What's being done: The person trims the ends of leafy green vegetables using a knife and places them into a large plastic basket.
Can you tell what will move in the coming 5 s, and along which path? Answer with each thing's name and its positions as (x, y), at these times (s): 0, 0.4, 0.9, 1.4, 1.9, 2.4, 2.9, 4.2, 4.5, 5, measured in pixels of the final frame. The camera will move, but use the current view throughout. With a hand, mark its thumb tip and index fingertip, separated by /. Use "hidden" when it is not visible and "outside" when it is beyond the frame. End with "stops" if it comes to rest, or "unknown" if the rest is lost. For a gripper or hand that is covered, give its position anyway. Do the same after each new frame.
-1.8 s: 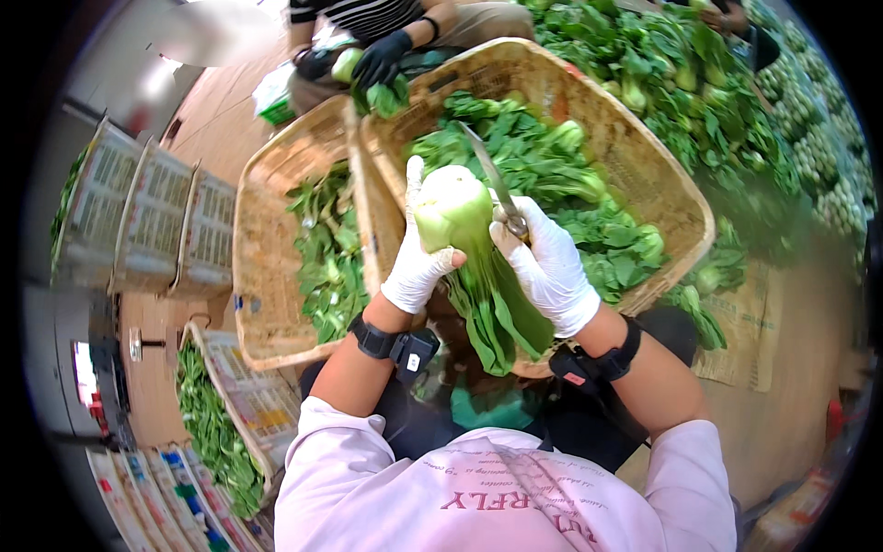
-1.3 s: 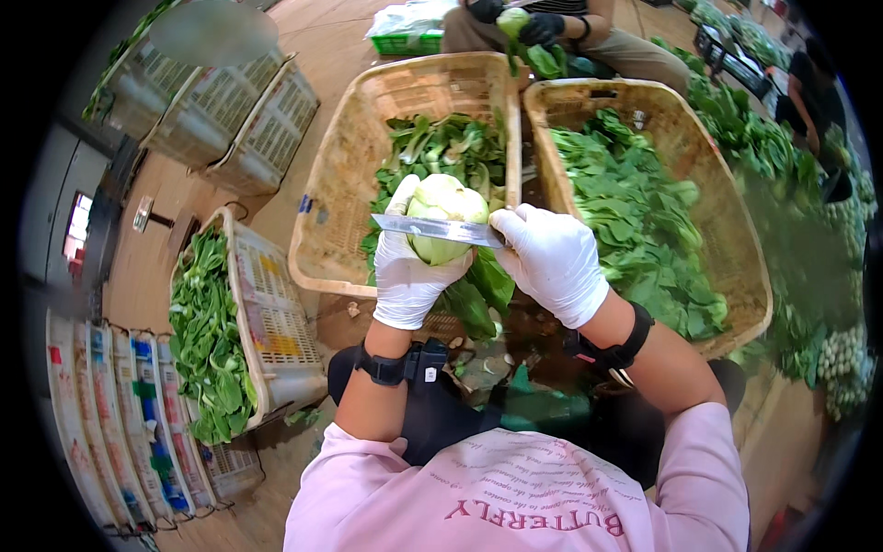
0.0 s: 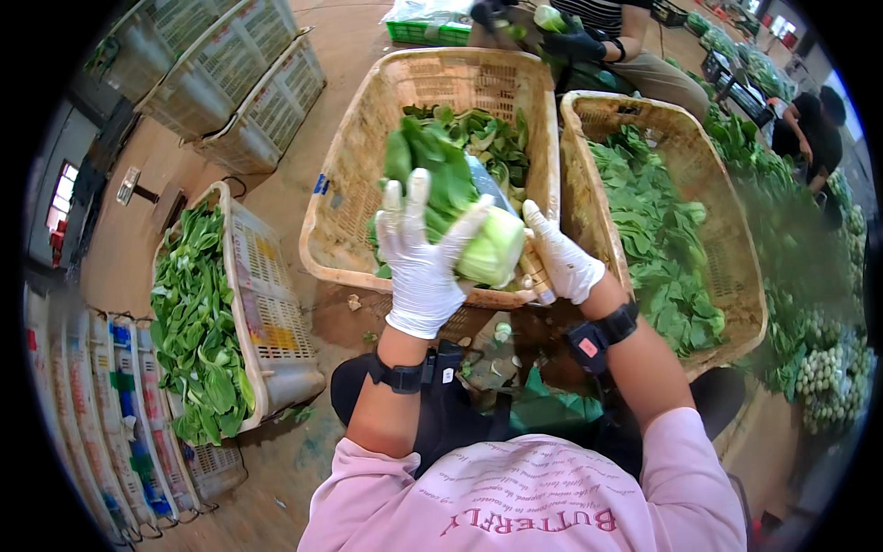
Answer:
knife with wooden handle: (499, 207) (532, 173) (540, 190) (505, 281) (544, 263) (561, 275) (543, 254) (722, 297) (699, 258) (665, 244)
large bok choy: (458, 207) (478, 160) (409, 172) (506, 174) (549, 185) (500, 188) (489, 196) hidden hidden hidden
bok choy: hidden hidden hidden hidden hidden hidden hidden hidden (533, 245) (561, 195)
left hand: (472, 261)/(486, 205) (466, 230)/(452, 197) (439, 220)/(445, 202) (476, 224)/(436, 190) (428, 202)/(423, 199) (504, 231)/(501, 214) (484, 215)/(469, 204) (528, 215)/(527, 213) (525, 262)/(519, 247) (541, 217)/(537, 192)
right hand: (530, 202)/(497, 233) (505, 222)/(512, 188) (502, 206)/(502, 194) (492, 226)/(501, 203) (578, 205)/(520, 194) (551, 220)/(537, 218) (525, 248)/(520, 231) (735, 297)/(729, 286) (707, 250)/(696, 239) (659, 241)/(644, 245)

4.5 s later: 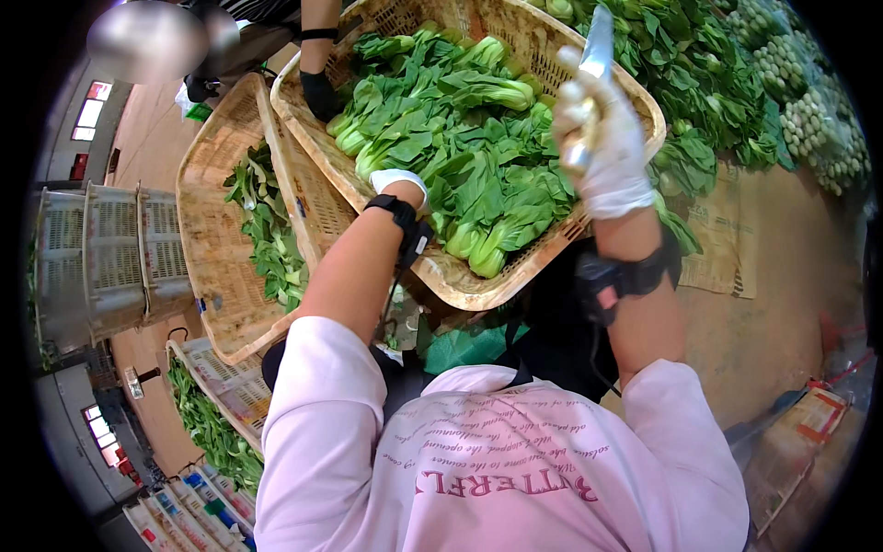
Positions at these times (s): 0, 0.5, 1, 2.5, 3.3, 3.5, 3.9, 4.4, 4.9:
knife with wooden handle: (592, 80) (519, 97) (327, 182) (210, 282) (274, 183) (368, 114) (527, 74) (695, 80) (675, 35)
bok choy: (421, 186) (372, 136) (270, 263) (253, 335) (295, 256) (380, 196) hidden hidden hidden
bok choy: hidden hidden hidden hidden hidden hidden hidden (502, 100) (454, 77)
left hand: (423, 210)/(410, 197) (365, 178)/(349, 154) (243, 277)/(230, 245) (238, 326)/(228, 299) (229, 295)/(201, 290) (235, 276)/(209, 271) (279, 215)/(275, 200) (515, 102)/(503, 70) (465, 101)/(445, 61)
right hand: (595, 62)/(572, 58) (504, 101)/(496, 118) (348, 221)/(337, 204) (233, 297)/(234, 282) (277, 216)/(279, 204) (389, 146)/(371, 133) (692, 104)/(697, 98) (707, 62)/(684, 45) (644, 37)/(625, 26)

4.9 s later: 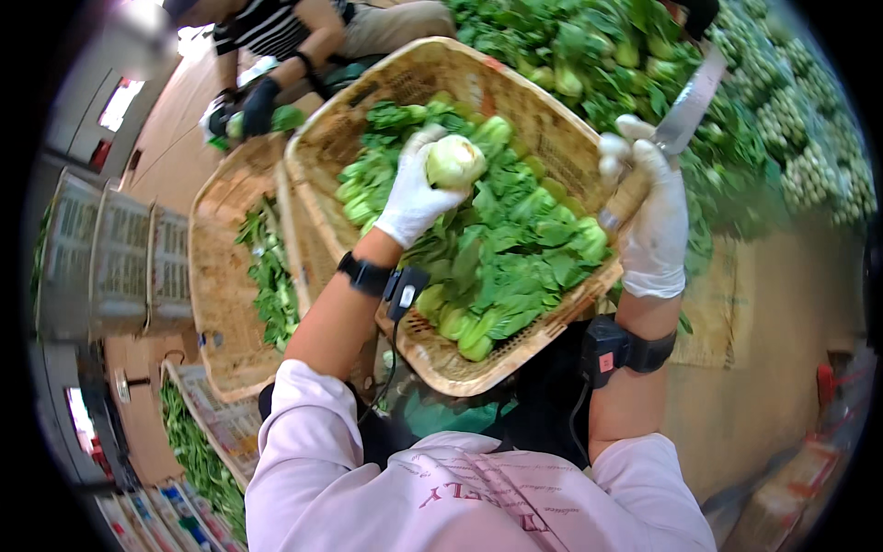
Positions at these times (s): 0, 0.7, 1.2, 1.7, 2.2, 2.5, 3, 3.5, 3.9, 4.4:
knife with wooden handle: (669, 138) (269, 349) (246, 314) (279, 303) (285, 292) (323, 326) (292, 304) (437, 219) (583, 151) (560, 131)
bok choy: (454, 168) (274, 369) (253, 354) (249, 312) (252, 308) (276, 267) (256, 322) (629, 179) hidden hidden
left hand: (463, 195)/(447, 150) (279, 360)/(261, 335) (267, 360)/(227, 334) (275, 352)/(253, 343) (279, 365)/(268, 358) (238, 345)/(230, 336) (254, 360)/(243, 322) (270, 339)/(277, 319) (335, 271)/(337, 250) (386, 248)/(381, 233)
right hand: (637, 144)/(620, 130) (292, 339)/(286, 331) (251, 326)/(261, 339) (280, 324)/(283, 314) (287, 303)/(278, 306) (309, 274)/(282, 281) (294, 357)/(288, 300) (623, 200)/(626, 186) (584, 151)/(568, 141) (541, 142)/(528, 121)

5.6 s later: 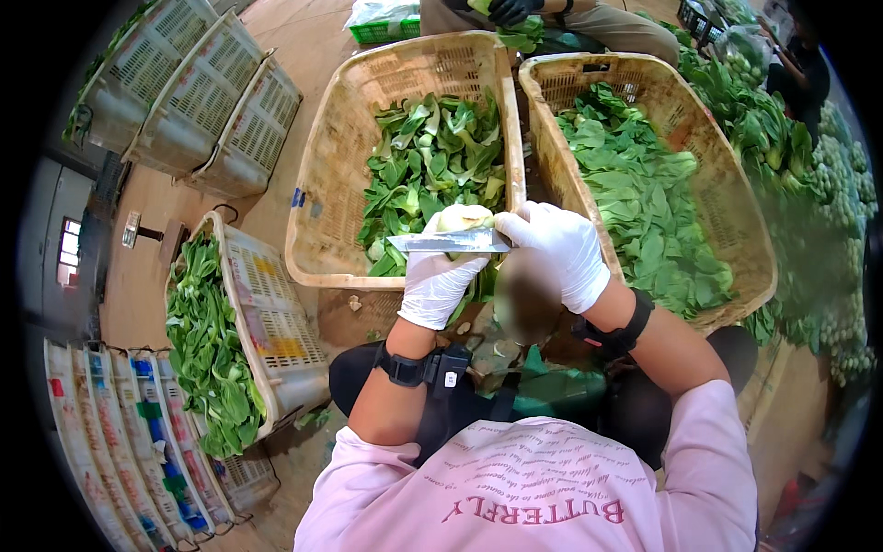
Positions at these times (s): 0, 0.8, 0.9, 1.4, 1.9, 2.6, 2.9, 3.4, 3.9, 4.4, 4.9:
knife with wooden handle: (462, 241) (439, 184) (436, 191) (406, 205) (451, 100) (474, 172) (524, 164) (468, 173) (468, 170) (481, 175) (543, 165)
bok choy: (465, 241) (454, 288) (456, 286) (448, 294) (402, 285) (420, 241) (405, 232) (415, 240) (408, 236) (406, 237) (385, 211)
left hand: (492, 253)/(476, 219) (450, 244)/(451, 231) (453, 245)/(450, 233) (436, 243)/(447, 224) (334, 239)/(397, 210) (370, 215)/(387, 200) (347, 218)/(367, 204) (379, 220)/(371, 204) (370, 219)/(369, 203) (362, 221)/(361, 205) (320, 225)/(333, 203)
right hand: (510, 230)/(516, 230) (469, 252)/(449, 214) (471, 254)/(451, 218) (467, 240)/(444, 217) (473, 151)/(466, 137) (461, 229)/(467, 225) (483, 214)/(483, 211) (455, 223)/(461, 219) (452, 227)/(458, 224) (465, 220)/(465, 224) (494, 199)/(498, 196)

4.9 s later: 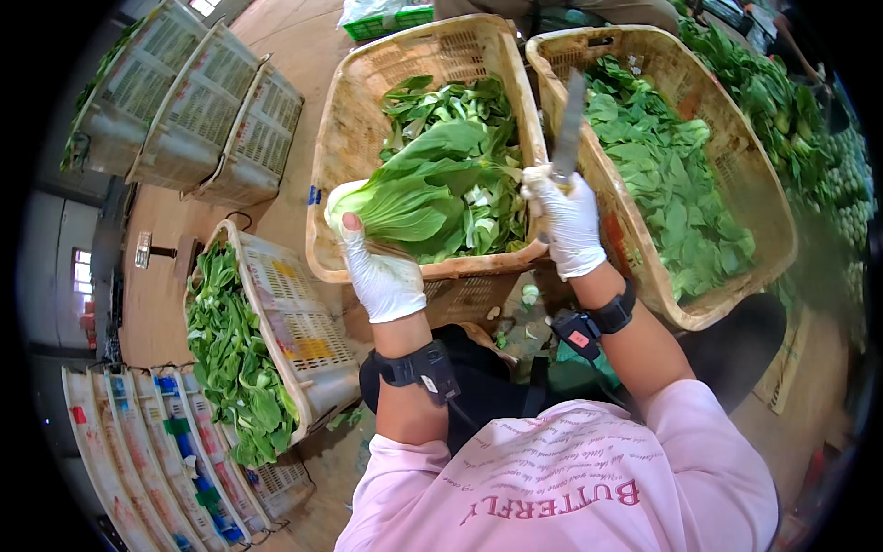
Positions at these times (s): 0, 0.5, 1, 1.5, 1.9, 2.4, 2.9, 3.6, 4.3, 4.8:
knife with wooden handle: (567, 138) (629, 144) (537, 247) (522, 139) (437, 244) (822, 220) (778, 150) (641, 143) (479, 163) (487, 116)
bok choy: (411, 197) (420, 273) (443, 256) (376, 289) (446, 233) (799, 216) hidden hidden hidden hidden
bok choy: hidden hidden hidden hidden hidden hidden (599, 176) (614, 185) (413, 228) (412, 228)
left hand: (345, 217)/(355, 195) (292, 257)/(340, 184) (312, 232)/(361, 173) (267, 268)/(283, 253) (366, 202)/(419, 188) (596, 180)/(596, 179) (595, 196)/(582, 183) (635, 205)/(592, 144) (448, 227)/(406, 205) (361, 248)/(370, 194)
right hand: (521, 177)/(524, 173) (577, 182)/(584, 182) (519, 264)/(518, 247) (514, 179)/(534, 171) (471, 288)/(483, 215) (803, 205)/(795, 206) (770, 154)/(761, 151) (637, 189)/(639, 172) (504, 176)/(506, 168) (480, 161)/(477, 165)

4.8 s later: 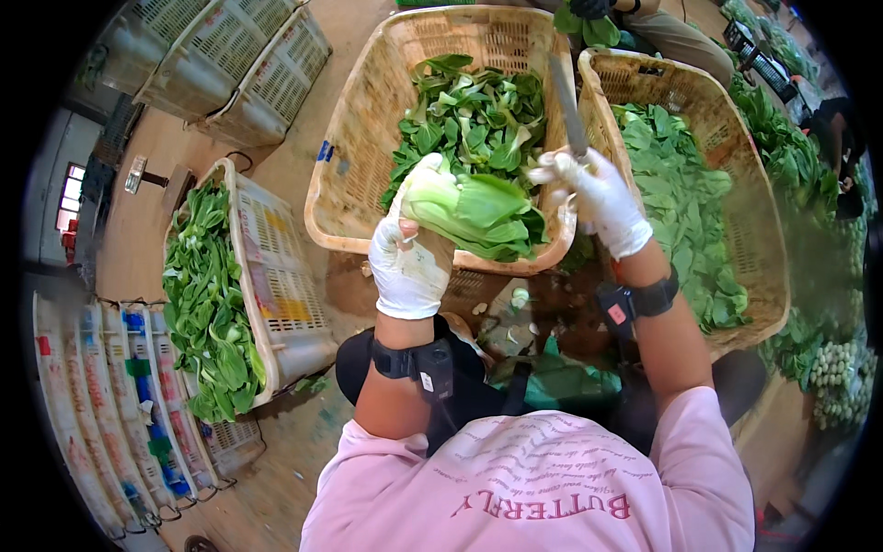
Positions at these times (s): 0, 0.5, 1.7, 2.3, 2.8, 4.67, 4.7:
knife with wooden handle: (571, 121) (618, 171) (787, 286) (785, 297) (788, 303) (457, 209) (458, 209)
bok choy: (469, 211) (497, 230) hidden hidden hidden hidden hidden
bok choy: (677, 330) (677, 330) (677, 330) (692, 327) (731, 318) (446, 193) (446, 192)
left hand: (411, 217)/(430, 160) (464, 204)/(463, 164) (652, 293)/(631, 274) (653, 336)/(640, 315) (712, 298)/(687, 301) (493, 214)/(462, 182) (494, 213)/(462, 181)
right hand: (552, 163)/(543, 165) (567, 217)/(566, 201) (807, 264)/(799, 260) (802, 263)/(796, 261) (796, 267)/(788, 261) (501, 202)/(504, 194) (502, 201)/(506, 193)

